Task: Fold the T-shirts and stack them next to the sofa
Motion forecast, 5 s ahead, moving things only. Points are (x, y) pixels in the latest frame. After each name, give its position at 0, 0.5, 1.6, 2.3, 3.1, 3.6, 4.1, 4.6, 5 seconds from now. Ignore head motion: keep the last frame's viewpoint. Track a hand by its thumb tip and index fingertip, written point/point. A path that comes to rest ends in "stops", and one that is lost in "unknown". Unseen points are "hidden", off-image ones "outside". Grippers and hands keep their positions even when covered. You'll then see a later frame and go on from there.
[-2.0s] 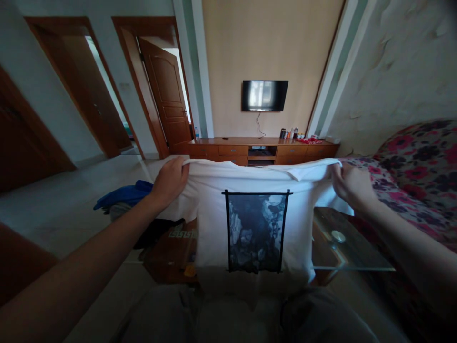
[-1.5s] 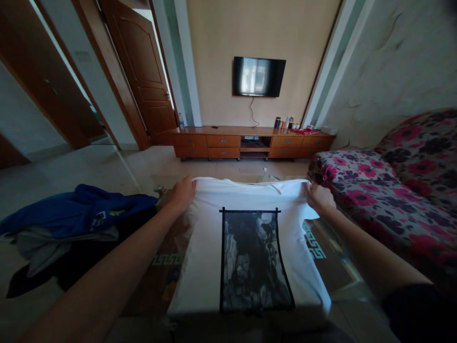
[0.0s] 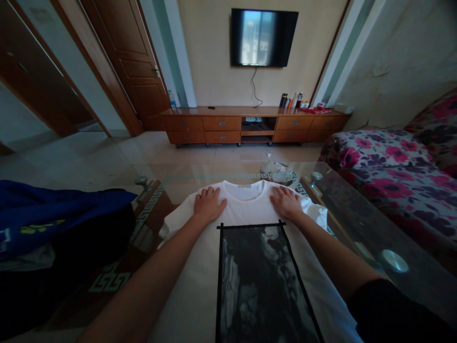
white T-shirt with dark print: (257, 276) (257, 279) (263, 306) (263, 304) (261, 299) (262, 300) (263, 302) (263, 305) (264, 306)
left hand: (226, 201)/(221, 190) (221, 197)/(219, 196) (154, 250)/(146, 249) (158, 230)/(153, 233) (158, 239)/(151, 226) (163, 243)/(155, 241) unknown
right hand: (273, 196)/(275, 188) (276, 195)/(279, 195) (284, 264)/(287, 246) (276, 265)/(280, 244) stops

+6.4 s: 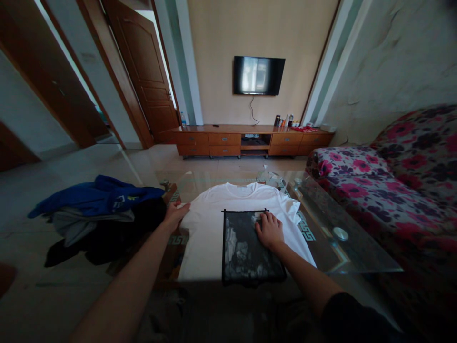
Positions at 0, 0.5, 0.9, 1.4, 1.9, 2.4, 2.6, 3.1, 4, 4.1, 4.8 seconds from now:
left hand: (190, 206)/(183, 203) (178, 204)/(174, 201) (186, 208)/(182, 210) (216, 215)/(224, 202) (220, 231)/(219, 216) (195, 213)/(193, 207) (218, 226)/(218, 214) (224, 230)/(224, 216) stops
right hand: (257, 223)/(262, 215) (258, 223)/(262, 215) (258, 223)/(262, 215) (258, 223)/(262, 215) (258, 224)/(262, 215) (258, 224)/(262, 216) (258, 224)/(262, 216) (298, 216)/(305, 214) unknown

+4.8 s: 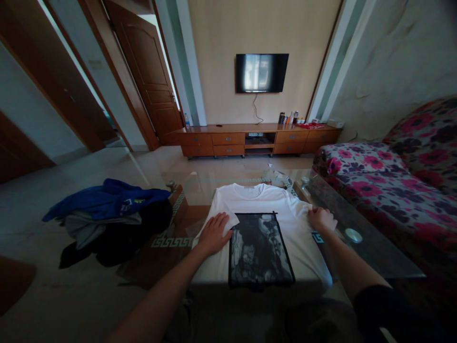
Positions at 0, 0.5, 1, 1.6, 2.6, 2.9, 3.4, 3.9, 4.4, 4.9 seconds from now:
left hand: (231, 232)/(229, 218) (232, 231)/(230, 218) (231, 231)/(230, 218) (231, 232)/(230, 218) (231, 232)/(229, 218) (231, 232)/(230, 218) (231, 232)/(229, 218) (231, 232)/(229, 218) (231, 230)/(229, 218) (227, 223)/(226, 212)
right hand: (310, 211)/(315, 212) (322, 211)/(333, 212) (311, 212)/(325, 214) (314, 207)/(318, 207) (272, 218)/(271, 215) (275, 221)/(269, 215) (274, 220)/(275, 221) (297, 201)/(293, 198) (286, 225)/(288, 212) (272, 223)/(271, 211)

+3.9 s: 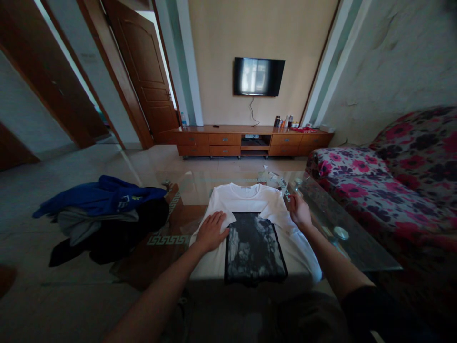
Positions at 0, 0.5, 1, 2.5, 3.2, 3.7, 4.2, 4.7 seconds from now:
white T-shirt with dark print: (253, 244) (253, 244) (253, 243) (250, 242) (244, 226) (244, 223) (247, 237) (244, 236)
left hand: (228, 229)/(226, 216) (228, 227)/(226, 215) (224, 221)/(223, 210) (225, 196)/(218, 188) (222, 184)/(217, 178) (214, 187)/(213, 182) (207, 234)/(205, 222) (195, 252)/(198, 236)
right hand: (291, 199)/(287, 197) (280, 222)/(282, 210) (267, 220)/(266, 209) (260, 195)/(269, 188) (253, 182)/(260, 178) (271, 183)/(271, 181) (270, 225)/(271, 217) (275, 242)/(276, 227)

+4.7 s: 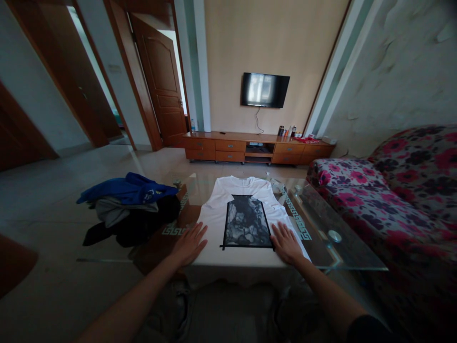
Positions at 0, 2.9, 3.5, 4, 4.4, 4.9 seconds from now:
left hand: (205, 241)/(207, 228) (198, 233)/(201, 236) (194, 249)/(197, 227) (199, 249)/(202, 242) (200, 236)/(198, 240) (201, 230)/(200, 233)

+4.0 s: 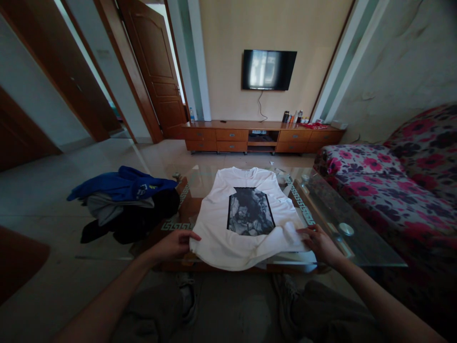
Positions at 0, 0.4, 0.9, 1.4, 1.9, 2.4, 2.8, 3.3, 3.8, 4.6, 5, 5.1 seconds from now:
white T-shirt with dark print: (251, 221) (251, 221) (251, 219) (250, 219) (248, 218) (248, 232) (249, 227) (250, 223) (249, 215) stops
left hand: (197, 249)/(201, 241) (198, 235)/(196, 238) (198, 229)/(198, 231) (202, 233)/(202, 223) (196, 218)/(196, 219) (148, 241)/(146, 242) unknown
right hand: (308, 241)/(299, 232) (303, 235)/(300, 234) (308, 226)/(307, 225) (306, 230)/(305, 224) (314, 216)/(313, 219) (366, 241)/(362, 247) unknown

